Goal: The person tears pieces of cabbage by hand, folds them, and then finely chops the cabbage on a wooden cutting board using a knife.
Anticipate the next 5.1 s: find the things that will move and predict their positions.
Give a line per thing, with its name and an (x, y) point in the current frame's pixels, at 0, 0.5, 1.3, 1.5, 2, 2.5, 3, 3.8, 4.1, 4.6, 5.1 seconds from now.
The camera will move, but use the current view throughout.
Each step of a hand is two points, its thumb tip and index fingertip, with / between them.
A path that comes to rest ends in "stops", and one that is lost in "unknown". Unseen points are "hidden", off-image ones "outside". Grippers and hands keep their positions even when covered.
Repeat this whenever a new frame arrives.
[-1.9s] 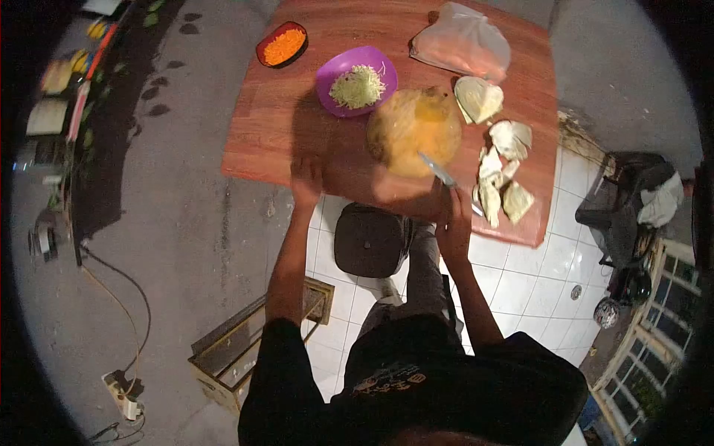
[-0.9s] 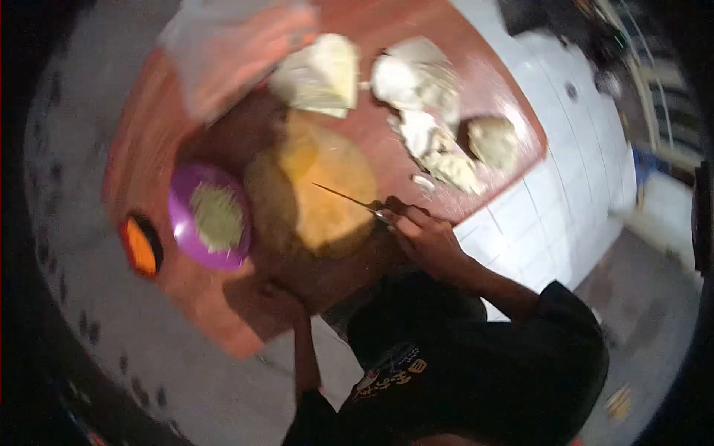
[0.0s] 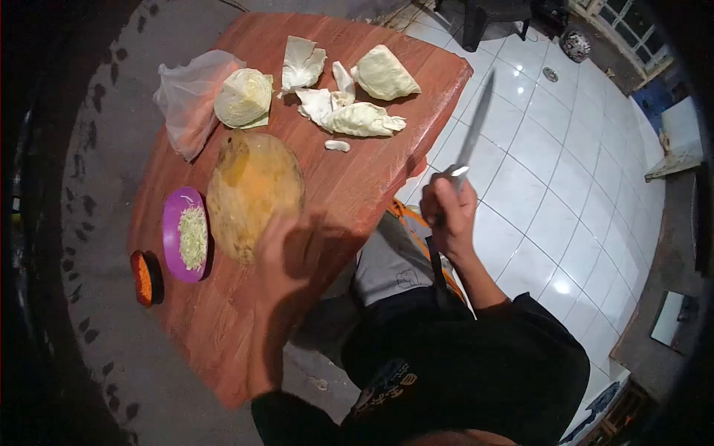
steel kitchen knife: (464, 156) (504, 144) (351, 65) (357, 80) (344, 171) (329, 165) stops
large pale cabbage leaf: (366, 120) (364, 116) (323, 107) (315, 119) (248, 218) (257, 251) (275, 271) (272, 285) (269, 288) (272, 292) (270, 309)
left hand: (323, 230)/(320, 208) (354, 131)/(358, 103) (323, 109)/(314, 92) (309, 127)/(305, 107) (241, 220)/(252, 200) (250, 252)/(251, 237) (258, 279)/(252, 265) (253, 290)/(249, 278) (254, 302)/(245, 286) (257, 306)/(245, 289) (247, 315)/(240, 302)
right hand: (438, 180)/(435, 190) (485, 161)/(486, 174) (347, 109)/(356, 105) (353, 123)/(361, 119) (369, 186)/(365, 167) (349, 184)/(340, 162) (332, 145)/(342, 135) (261, 289)/(244, 283) (257, 287)/(250, 278) (252, 293)/(249, 281) (244, 284)/(245, 275)

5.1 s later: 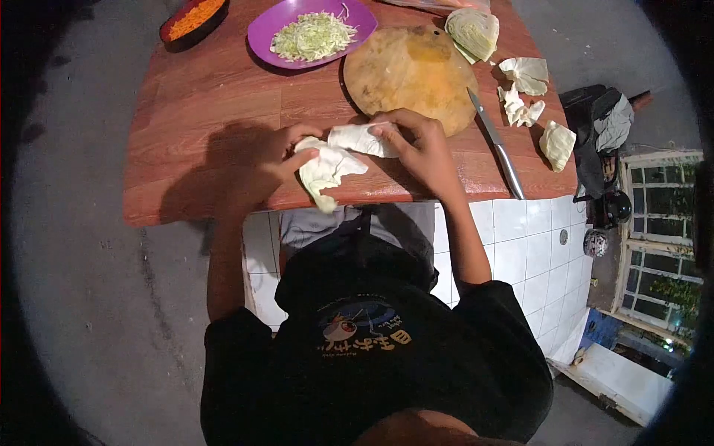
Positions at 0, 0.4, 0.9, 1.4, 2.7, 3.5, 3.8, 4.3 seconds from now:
large pale cabbage leaf: (326, 169) (344, 150) (342, 142) (322, 157) (320, 173) (322, 182) (317, 175) (319, 186)
long strip of cabbage leaf: (361, 139) (404, 122) (426, 90) stops
left hand: (315, 152)/(317, 134) (323, 137)/(316, 134) (312, 125)/(311, 125) (303, 155)/(307, 144) (313, 166)/(311, 156) (314, 178)/(313, 158) (312, 179)/(308, 167) (307, 202)/(307, 187)
right hand: (377, 130)/(377, 123) (417, 114)/(416, 113) (374, 125)/(378, 101) (343, 154)/(334, 141) (344, 170)/(339, 155) (338, 177)/(336, 159) (335, 179)/(331, 161) (338, 192)/(331, 177)

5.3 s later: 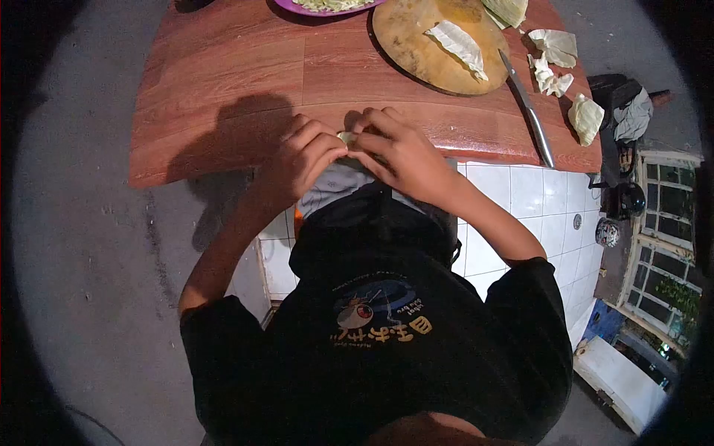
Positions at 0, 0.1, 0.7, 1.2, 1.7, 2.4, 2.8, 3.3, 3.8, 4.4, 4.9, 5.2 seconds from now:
large pale cabbage leaf: (346, 139) (345, 141) (349, 139) (477, 52) (444, 47) (446, 47) (444, 55) (445, 55) (448, 56) (442, 60) (452, 53) (454, 44)
long strip of cabbage leaf: (459, 47) (459, 47) (459, 47) (452, 55) (438, 55) (436, 58) hidden hidden hidden hidden hidden hidden
left hand: (341, 161)/(339, 150) (340, 156)/(334, 147) (356, 114)/(358, 95) (433, 60)/(438, 53) (426, 63)/(432, 54) (447, 48)/(440, 40) (439, 59)/(444, 47) (441, 61)/(445, 45) (435, 66)/(440, 55) (442, 68)/(446, 49) (450, 60)/(452, 46) (449, 49)/(447, 33)
right hand: (358, 163)/(360, 147) (358, 159)/(359, 144) (373, 155)/(373, 139) (484, 55)/(487, 49) (457, 54)/(457, 41) (455, 50)/(458, 44) (456, 65)/(460, 51) (464, 67)/(461, 57) (462, 85)/(462, 65) (458, 76)/(463, 63) (467, 65)/(469, 56) (463, 53)/(465, 48)

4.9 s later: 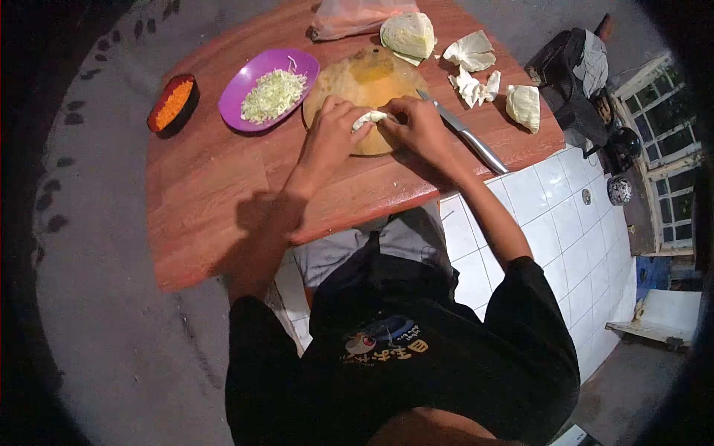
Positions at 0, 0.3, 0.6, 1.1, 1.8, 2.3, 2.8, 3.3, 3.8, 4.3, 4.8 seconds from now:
steel kitchen knife: (462, 130) (462, 130) (462, 130) (462, 130) (462, 130) (462, 130) (462, 130) (462, 130) (449, 134) (395, 146) (391, 144)
left hand: (371, 126)/(369, 112) (367, 116)/(361, 103) (366, 114)/(360, 102) (362, 112)/(355, 101) (364, 117)/(357, 96) (362, 135)/(369, 114) (375, 124)/(373, 117) stops
right hand: (386, 123)/(386, 113) (379, 115)/(381, 107) (378, 113)/(380, 106) (380, 116)/(375, 110) (377, 110)/(380, 105) (395, 115)/(392, 103) (390, 129)/(390, 122) (417, 126)/(423, 104) (453, 147)/(457, 133) (406, 169)/(408, 154) (401, 167)/(400, 145)

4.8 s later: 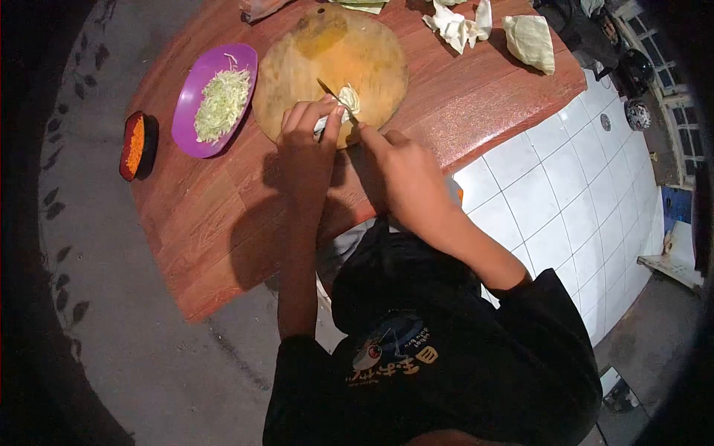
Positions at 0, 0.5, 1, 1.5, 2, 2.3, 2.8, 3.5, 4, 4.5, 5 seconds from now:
steel kitchen knife: (361, 128) (393, 117) (405, 111) (407, 116) (411, 113) (405, 118) (400, 116) (387, 106) (391, 114) (398, 124) (390, 126)
large pale cabbage leaf: (334, 114) (328, 117) (325, 115) (349, 100) (366, 95) (364, 93) (363, 92) (359, 97) (357, 99) (350, 107) (347, 106)
left hand: (337, 111)/(331, 107) (335, 112)/(331, 105) (331, 108)/(326, 98) (357, 104)/(336, 97) (367, 95)/(362, 90) (361, 84)/(355, 77) (367, 91)/(358, 88) (366, 95)/(358, 92) (363, 94)/(356, 92) (359, 98)/(351, 95) (358, 99)/(352, 95)
right hand: (378, 159)/(370, 133) (401, 142)/(404, 125) (418, 135)/(417, 117) (420, 138)/(418, 120) (422, 133)/(422, 117) (414, 140)/(420, 129) (407, 137)/(410, 121) (397, 132)/(400, 118) (400, 140)/(401, 123) (407, 148)/(407, 128) (398, 152)/(399, 133)

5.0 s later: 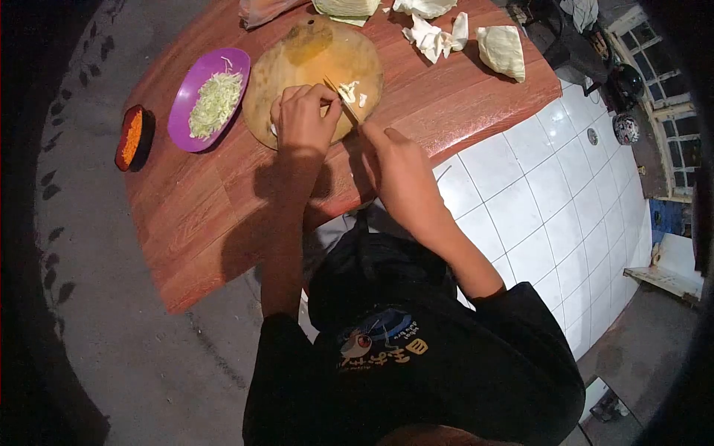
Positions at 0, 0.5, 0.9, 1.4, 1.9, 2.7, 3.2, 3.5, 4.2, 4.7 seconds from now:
steel kitchen knife: (360, 126) (363, 124) (359, 126) (378, 108) (419, 96) (421, 96) (419, 94) (415, 97) (344, 128) (342, 124)
large pale cabbage leaf: (325, 109) (322, 108) (322, 109) hidden hidden (291, 120) stops
left hand: (336, 103)/(331, 100) (335, 102)/(330, 101) (333, 101)/(328, 100) (336, 98)/(333, 90) (351, 98)/(337, 68) (351, 86)/(346, 76) (342, 66)/(327, 71) (333, 59)/(322, 63) (250, 147)/(247, 133) (259, 158)/(253, 104)
right hand: (366, 150)/(367, 133) (367, 143)/(368, 127) (361, 142)/(361, 127) (380, 125)/(386, 112) (419, 109)/(421, 95) (419, 109)/(422, 95) (418, 112)/(420, 97) (419, 109)/(422, 94) (360, 150)/(358, 130) (348, 147)/(350, 131)

